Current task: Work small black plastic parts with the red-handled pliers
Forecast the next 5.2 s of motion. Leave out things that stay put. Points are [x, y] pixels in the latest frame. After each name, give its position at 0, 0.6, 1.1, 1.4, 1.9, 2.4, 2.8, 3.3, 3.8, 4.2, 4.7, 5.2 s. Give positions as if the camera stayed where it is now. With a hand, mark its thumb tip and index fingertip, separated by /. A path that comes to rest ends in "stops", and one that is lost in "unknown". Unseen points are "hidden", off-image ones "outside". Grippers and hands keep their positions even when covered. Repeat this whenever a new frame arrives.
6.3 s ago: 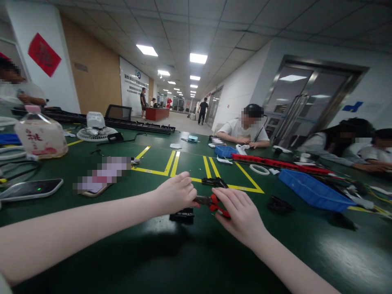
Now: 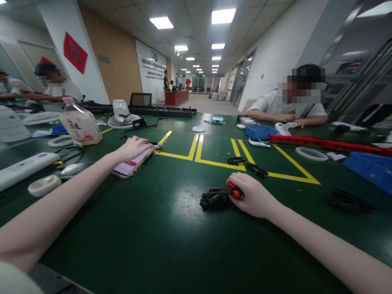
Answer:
black plastic part: [213, 200] [213, 200] [213, 200] [213, 200] [213, 200] [213, 200] [213, 200] [212, 199] [211, 199] [207, 200] [214, 208] [217, 205]
smartphone in a beige case: [134, 161] [136, 158] [121, 162] [108, 155] [111, 158] [129, 151] [129, 154] [135, 157] [128, 161] stops
right hand: [231, 193]/[229, 190] [231, 193]/[228, 188] [230, 191]/[227, 187] [230, 191]/[227, 186] [230, 191]/[226, 186] [229, 191]/[226, 186] [230, 191]/[226, 186] [233, 187]/[230, 182] [236, 187]/[229, 182] [233, 192]/[225, 184] [232, 193]/[230, 191] [232, 196]/[230, 194]

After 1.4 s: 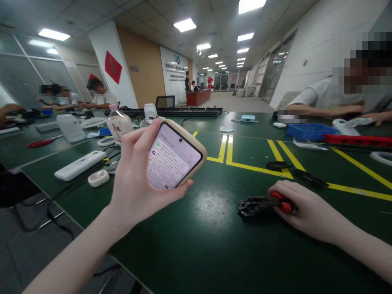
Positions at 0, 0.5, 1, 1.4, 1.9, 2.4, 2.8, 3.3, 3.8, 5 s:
red-handled pliers: [277, 202] [277, 200] [276, 201] [275, 200] [281, 201] [279, 205] [276, 208] [277, 209] [275, 212] [284, 206]
black plastic part: [255, 208] [255, 208] [255, 208] [255, 208] [254, 212] [254, 211] [250, 213] [260, 224] [264, 220] [267, 213]
smartphone in a beige case: [168, 162] [173, 165] [178, 157] [162, 156] [166, 159] [160, 163] stops
left hand: [188, 179]/[161, 117] [200, 185]/[168, 123] [193, 173]/[177, 123] [176, 154]/[163, 128] [184, 159]/[175, 141] [267, 233]/[256, 200] [259, 228]/[263, 212] [273, 247]/[269, 220] [279, 243]/[272, 214] [287, 234]/[277, 213]
right hand: [275, 204]/[270, 198] [275, 204]/[269, 197] [274, 204]/[269, 198] [275, 205]/[269, 198] [279, 201]/[276, 194] [284, 201]/[274, 194] [280, 207]/[270, 196] [279, 208]/[276, 204] [278, 211]/[276, 209] [281, 203]/[286, 205]

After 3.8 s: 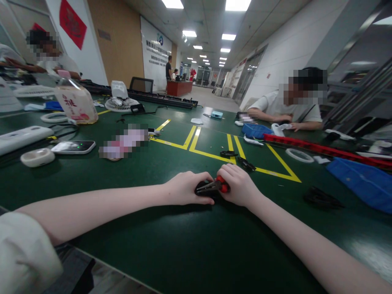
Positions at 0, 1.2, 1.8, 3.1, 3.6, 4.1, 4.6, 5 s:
red-handled pliers: [217, 185] [224, 180] [225, 176] [221, 182] [220, 182] [222, 180] stops
black plastic part: [205, 189] [206, 181] [203, 178] [197, 184] [196, 185] [195, 182] stops
left hand: [213, 205]/[214, 186] [217, 196]/[216, 184] [213, 188]/[214, 166] [202, 199]/[215, 181] [200, 199]/[214, 183] [199, 196]/[211, 182] [200, 193]/[212, 178] [201, 194]/[212, 179]
right hand: [220, 184]/[219, 182] [222, 178]/[225, 179] [225, 175]/[226, 176] [221, 179]/[222, 179] [221, 180]/[221, 180] [219, 179]/[221, 177] stops

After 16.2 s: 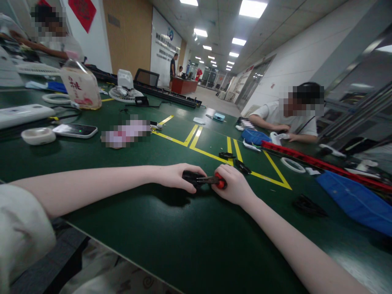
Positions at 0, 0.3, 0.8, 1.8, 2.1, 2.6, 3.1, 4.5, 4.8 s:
red-handled pliers: [216, 180] [216, 181] [215, 180] [216, 181] [215, 181] [204, 176] [192, 179] [228, 188] [227, 188]
black plastic part: [194, 179] [193, 179] [193, 180] [193, 179] [194, 181] hidden hidden [202, 182] [200, 185]
left hand: [195, 192]/[207, 180] [195, 193]/[206, 181] [195, 193]/[206, 181] [196, 191]/[206, 180] [196, 193]/[208, 180] [200, 188]/[206, 181] [198, 190]/[196, 185] [198, 181]/[208, 182] [199, 186]/[205, 187]
right hand: [215, 182]/[217, 180] [215, 183]/[216, 181] [214, 183]/[216, 181] [215, 182]/[218, 181] [214, 181]/[217, 180] [200, 177]/[203, 173] [184, 182]/[192, 176] [222, 191]/[223, 182] [222, 191]/[222, 183]

